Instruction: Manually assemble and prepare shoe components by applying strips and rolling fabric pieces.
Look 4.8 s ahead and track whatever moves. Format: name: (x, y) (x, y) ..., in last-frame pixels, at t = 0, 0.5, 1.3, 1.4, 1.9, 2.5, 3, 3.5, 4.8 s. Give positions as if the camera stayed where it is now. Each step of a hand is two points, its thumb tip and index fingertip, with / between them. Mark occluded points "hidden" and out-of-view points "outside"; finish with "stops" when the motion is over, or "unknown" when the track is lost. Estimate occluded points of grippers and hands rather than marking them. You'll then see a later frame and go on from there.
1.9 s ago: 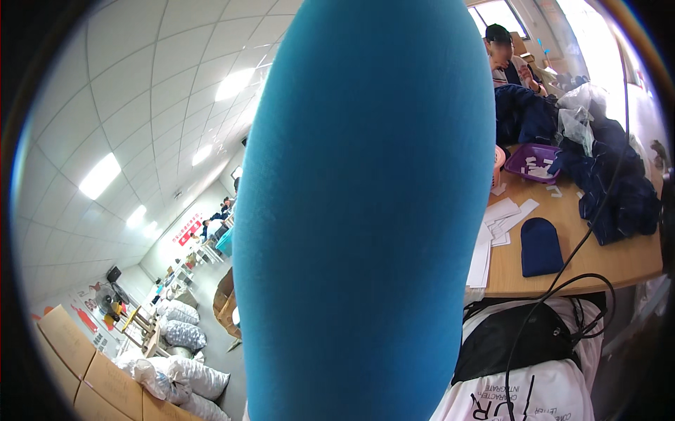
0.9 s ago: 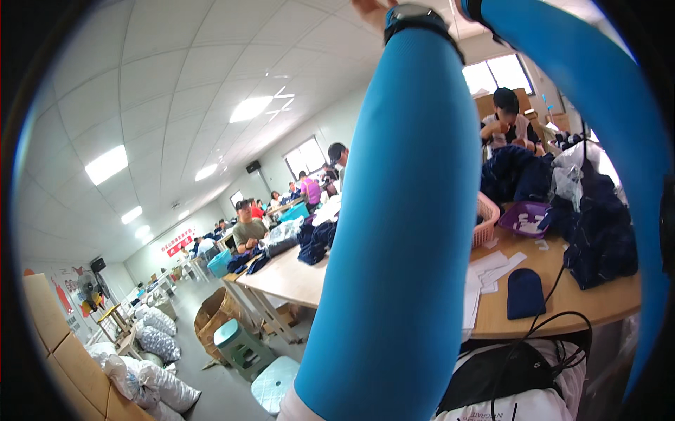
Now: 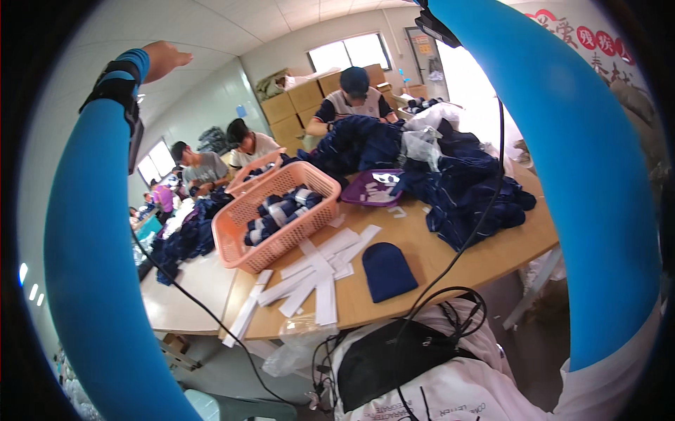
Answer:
navy satin eye mask with white logo: hidden hidden (429, 177) (444, 168) (429, 170) (385, 117) (359, 311) (365, 286) (388, 265)
left hand: (184, 61)/(175, 54) (199, 79)/(179, 89) (210, 115)/(191, 119) (213, 111)/(194, 114) (212, 121)/(198, 126) (347, 372)/(340, 325) (358, 330)/(345, 300) (368, 340)/(316, 290) (384, 287)/(384, 267)
right hand: outside (431, 35)/(429, 33) (431, 164)/(436, 158) (443, 163)/(450, 155) (424, 165)/(428, 158) (387, 99)/(390, 69) (376, 303)/(370, 283) (369, 290)/(352, 275) (392, 259)/(371, 258)

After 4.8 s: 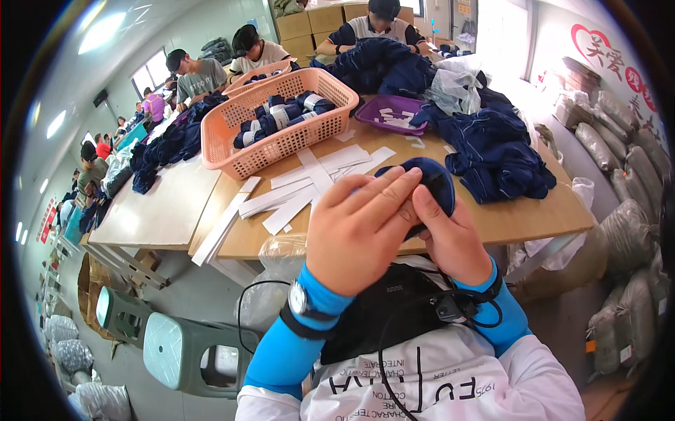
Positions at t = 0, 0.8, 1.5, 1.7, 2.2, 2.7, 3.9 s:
folded navy fabric piece: hidden (399, 197) (374, 164) (406, 170) (410, 190) (412, 208) (417, 216)
navy satin eye mask with white logo: (420, 192) (452, 189) (416, 198) (424, 205) (416, 203) (418, 216) (421, 222)
left hand: (409, 216)/(417, 192) (398, 255)/(420, 207) (365, 165)/(370, 151) (414, 200)/(421, 177) (423, 245)/(433, 215) (401, 259)/(426, 242) (413, 256)/(425, 231)
right hand: (427, 184)/(397, 179) (468, 191)/(476, 150) (442, 244)/(442, 226) (442, 245)/(441, 227) (437, 249)/(442, 219) (436, 258)/(439, 235) (432, 231)/(441, 240)

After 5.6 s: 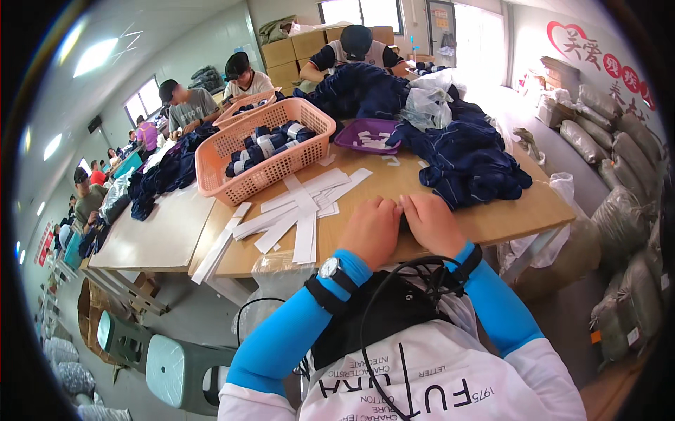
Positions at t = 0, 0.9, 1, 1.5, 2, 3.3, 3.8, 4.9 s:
navy satin eye mask with white logo: (403, 219) (404, 216) (406, 217) (397, 222) (371, 316) (410, 263) (398, 275) (412, 236)
left hand: (399, 211)/(392, 213) (403, 233)/(394, 210) (406, 237)/(392, 217) (400, 244)/(385, 207) (380, 324)/(361, 284) (403, 299)/(373, 242) (399, 306)/(395, 249) (316, 298)/(322, 254)
right hand: (402, 199)/(406, 208) (400, 191)/(408, 197) (405, 190)/(410, 195) (422, 237)/(413, 207) (389, 321)/(380, 295) (396, 313)/(405, 252) (409, 306)/(400, 230) (415, 256)/(407, 213)

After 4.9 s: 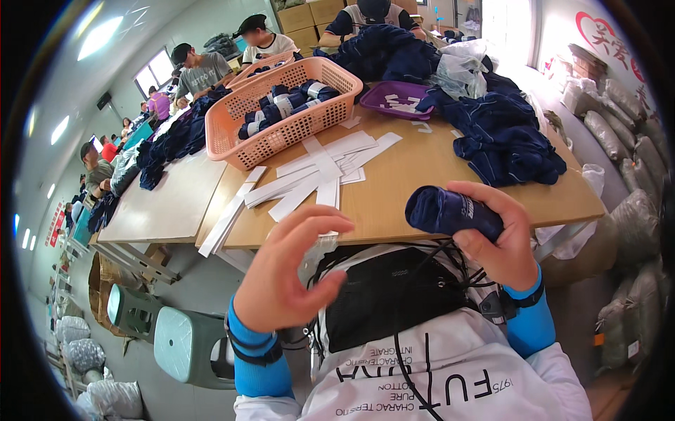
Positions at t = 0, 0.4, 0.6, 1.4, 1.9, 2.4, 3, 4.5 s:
navy satin eye mask with white logo: (454, 214) (451, 187) (452, 183) (446, 189) stops
left hand: (337, 278)/(348, 227) (326, 245)/(322, 213) (325, 239)/(324, 213) (328, 242)/(329, 223) outside outside outside outside
right hand: (456, 238)/(449, 186) (452, 197)/(443, 168) (458, 187)/(443, 162) (448, 201)/(435, 170) (456, 198)/(438, 170) (458, 197)/(442, 166) (457, 200)/(440, 168) (454, 202)/(438, 169)

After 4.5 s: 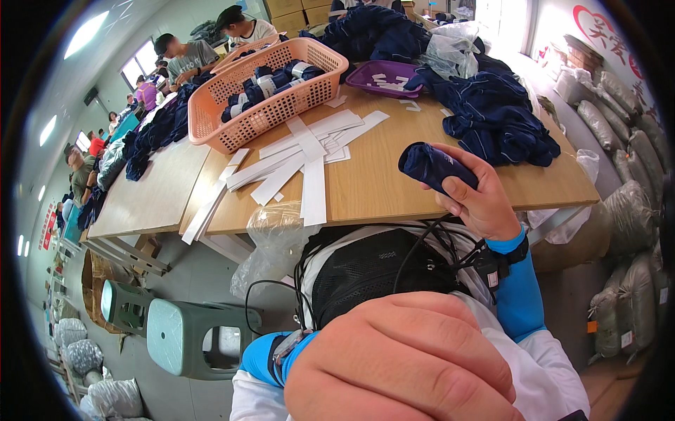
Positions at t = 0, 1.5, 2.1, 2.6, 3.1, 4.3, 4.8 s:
navy satin eye mask with white logo: (438, 169) (438, 171) (435, 170) (439, 170) (442, 167) (415, 167) (410, 170)
white paper band with blue pattern: (314, 165) (314, 165) (332, 177) (349, 166) (345, 169) (393, 201) (387, 202)
left hand: outside (351, 249)/(337, 197) (326, 215)/(337, 205) (294, 195)/(320, 169) (401, 198)/(391, 157) (418, 200)/(387, 217) (415, 192)/(384, 214)
right hand: (444, 180)/(427, 147) (442, 182)/(427, 151) (441, 181)/(426, 151) (445, 180)/(429, 150) (451, 176)/(433, 146) (423, 196)/(415, 131) (421, 199)/(406, 139)

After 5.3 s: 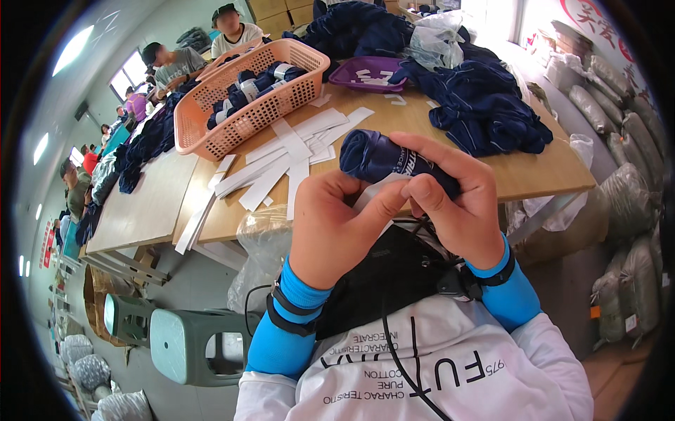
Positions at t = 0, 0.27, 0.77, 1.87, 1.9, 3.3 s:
navy satin eye mask with white logo: (397, 165) (399, 166) (427, 112) (418, 207) (420, 205) (427, 228)
white paper band with blue pattern: (374, 196) (382, 194) (416, 173) (435, 148) (439, 141) (426, 251)
left hand: (406, 189)/(395, 187) (417, 193)/(408, 184) (454, 304)/(417, 239) (419, 248)/(419, 176) (418, 242)/(418, 176) (409, 241)/(419, 208)
right hand: (404, 188)/(393, 140) (407, 179)/(393, 138) (430, 123)/(426, 85) (414, 228)/(430, 179) (414, 230)/(432, 176) (415, 240)/(443, 175)

